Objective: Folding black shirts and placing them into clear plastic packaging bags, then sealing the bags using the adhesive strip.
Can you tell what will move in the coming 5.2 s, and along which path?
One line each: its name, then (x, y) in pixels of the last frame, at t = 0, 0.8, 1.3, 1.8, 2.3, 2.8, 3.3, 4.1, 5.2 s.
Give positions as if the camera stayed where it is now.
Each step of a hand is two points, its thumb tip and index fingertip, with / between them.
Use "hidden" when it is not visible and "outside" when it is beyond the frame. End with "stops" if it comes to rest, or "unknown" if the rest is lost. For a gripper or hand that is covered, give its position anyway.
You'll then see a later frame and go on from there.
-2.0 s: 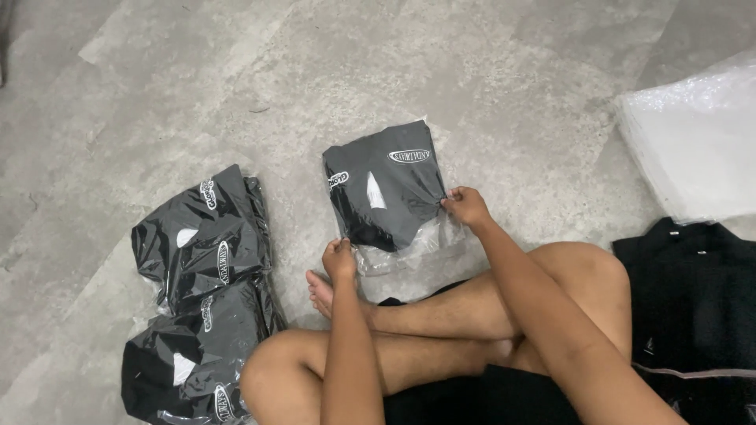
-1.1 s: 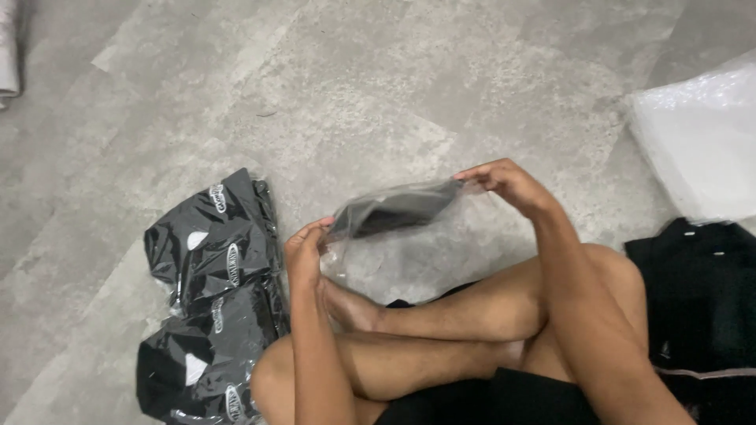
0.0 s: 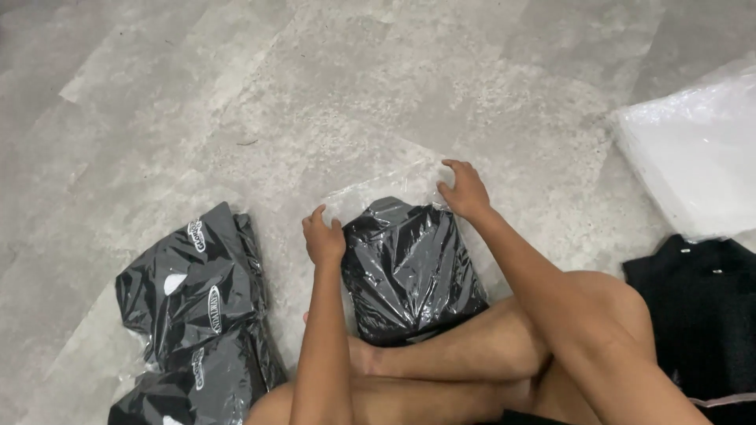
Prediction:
left hand: (335, 220)/(324, 208) (323, 201)/(324, 196) (325, 197)/(329, 195) (323, 205)/(327, 198) (342, 238)/(346, 232) (342, 213)/(333, 199) (387, 190)/(391, 164) (382, 216)/(383, 213) (373, 230)/(365, 218)
right hand: (441, 183)/(445, 161) (431, 166)/(426, 164) (431, 169)/(428, 166) (452, 181)/(450, 181) (452, 214)/(449, 214) (458, 193)/(446, 185) (412, 186)/(406, 168) (418, 208)/(413, 209) (436, 222)/(427, 212)

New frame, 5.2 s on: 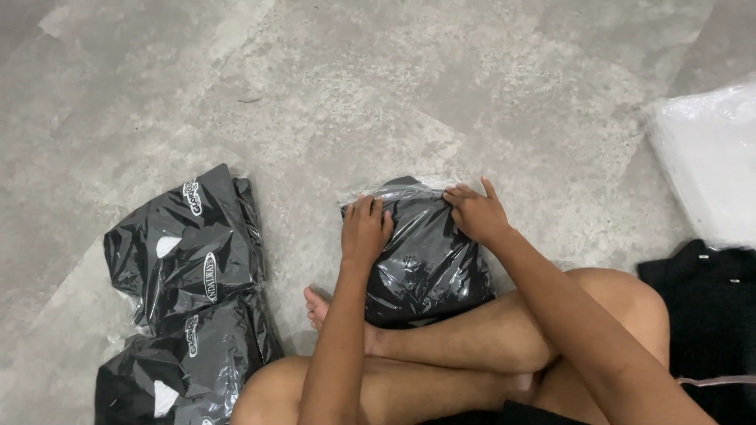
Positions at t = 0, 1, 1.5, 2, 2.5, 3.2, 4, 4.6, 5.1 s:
black shirt in clear plastic bag: (419, 253) (421, 255) (424, 256) (424, 252) (427, 253) (431, 257) (422, 263) (422, 261) (401, 162)
left hand: (387, 212)/(378, 198) (345, 206)/(346, 208) (365, 209)/(366, 190) (355, 201)/(361, 190) (399, 193)/(410, 162) (396, 202)/(390, 205) (373, 221)/(360, 204) (370, 230)/(363, 222) (351, 204)/(364, 192)
right hand: (456, 209)/(446, 196) (454, 189)/(448, 182) (448, 179)/(442, 174) (451, 182)/(446, 181) (449, 187)/(446, 184) (441, 197)/(444, 199) (446, 210)/(449, 195) (449, 221)/(453, 215) (480, 180)/(465, 163)

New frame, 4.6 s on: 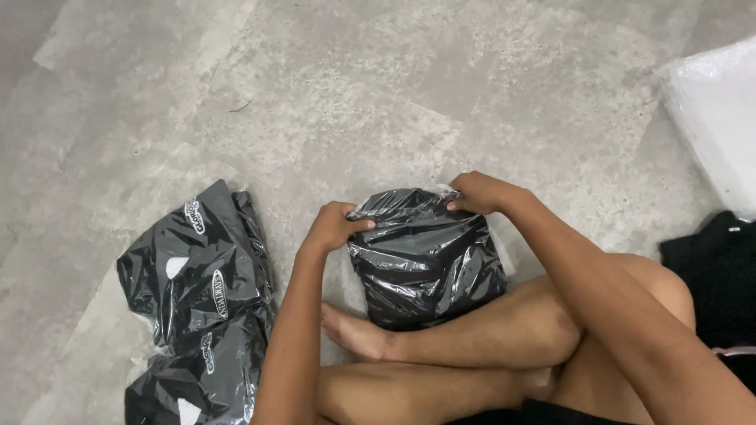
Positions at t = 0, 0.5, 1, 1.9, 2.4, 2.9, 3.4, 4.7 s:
black shirt in clear plastic bag: (426, 255) (393, 167) (414, 199) (405, 251) (422, 261) (434, 251) (420, 239) outside
left hand: (372, 228)/(364, 220) (347, 206)/(358, 193) (405, 252)/(383, 242) (340, 249)/(324, 245) (388, 250)/(352, 236) (412, 251)/(378, 233) (396, 248)/(377, 242) outside
right hand: (451, 212)/(456, 204) (478, 167)/(461, 151) (447, 257)/(463, 223) (437, 257)/(421, 216) (428, 223)/(438, 182) (440, 227)/(452, 191) (457, 221)/(464, 203) (237, 377)/(218, 353)

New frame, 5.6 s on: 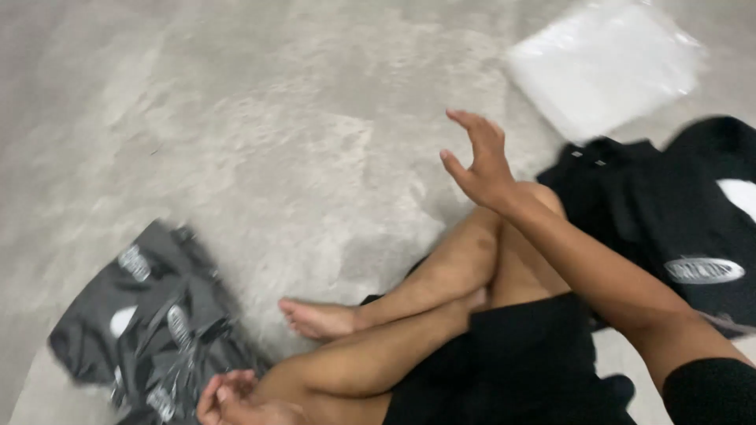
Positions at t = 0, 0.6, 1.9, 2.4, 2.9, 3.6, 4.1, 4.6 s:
folded black shirt: (706, 218) (706, 218) (681, 238) (683, 240) (740, 242) (481, 160) (340, 249) (332, 253)
left hand: (242, 364)/(242, 350) (656, 255)/(631, 244) (597, 280)/(578, 268) (591, 270)/(593, 269) (692, 256)/(667, 239) (433, 224)/(418, 193) (309, 281)/(301, 288) (283, 271)/(277, 272)
right hand: (446, 157)/(451, 115) outside outside outside outside (546, 170)/(527, 134) (380, 233)/(377, 222) (357, 220)/(357, 194)

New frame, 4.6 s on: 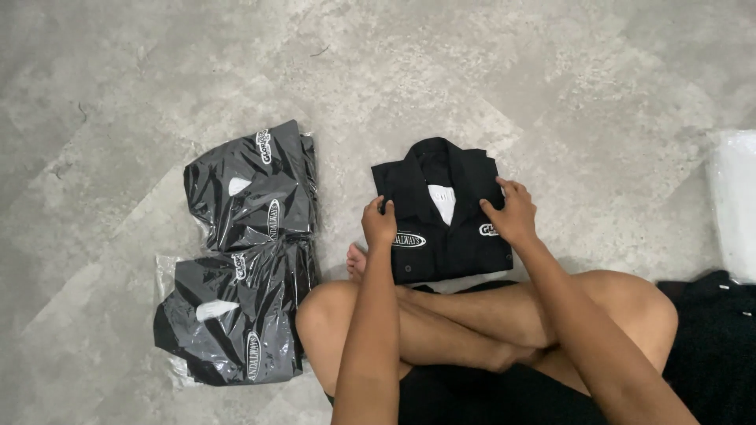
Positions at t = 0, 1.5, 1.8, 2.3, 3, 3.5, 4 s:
folded black shirt: (442, 215) (456, 230) (460, 232) (456, 233) (439, 200) stops
left hand: (389, 201)/(381, 198) (397, 207)/(393, 213) (403, 207)/(398, 205) (410, 201)/(402, 199) (634, 224)/(645, 212) (699, 273)/(735, 249) (747, 258)/(753, 250)
right hand: (482, 202)/(498, 178) (409, 207)/(390, 181) (465, 183)/(482, 155) (508, 207)/(527, 176) outside outside outside

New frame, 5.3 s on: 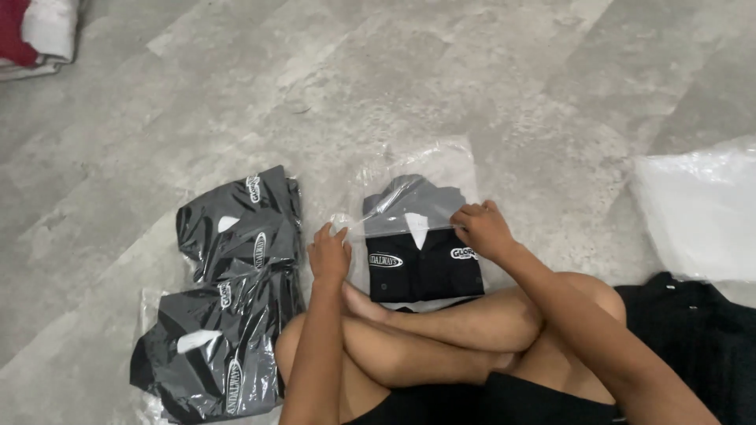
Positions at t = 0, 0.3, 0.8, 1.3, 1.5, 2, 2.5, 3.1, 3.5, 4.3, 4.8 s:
folded black shirt: (421, 242) (421, 242) (421, 242) (431, 230) (458, 201) (500, 182) (502, 183) (524, 193) (540, 198) (521, 217) (523, 219)
clear plastic bag: (408, 195) (403, 205) (394, 213) (379, 214) (369, 207) (368, 208) (373, 213) (369, 194) (384, 187) (370, 183) (377, 172)
left hand: (348, 243)/(345, 228) (375, 233)/(360, 214) (378, 240)/(359, 226) (387, 238)/(369, 216) (399, 253)/(387, 233) (398, 261)/(387, 237) (371, 247)/(352, 228) (368, 237)/(347, 226) (361, 245)/(358, 230) (374, 242)/(377, 238) (388, 223)/(386, 225)
right hand: (459, 229)/(456, 224) (417, 268)/(413, 256) (468, 239)/(486, 234) (467, 223)/(471, 221) (496, 209)/(501, 211) (457, 247)/(462, 253) (463, 225)/(463, 212) (481, 240)/(493, 207) (493, 233)/(505, 203) (480, 239)/(478, 223) (480, 207)/(481, 183)

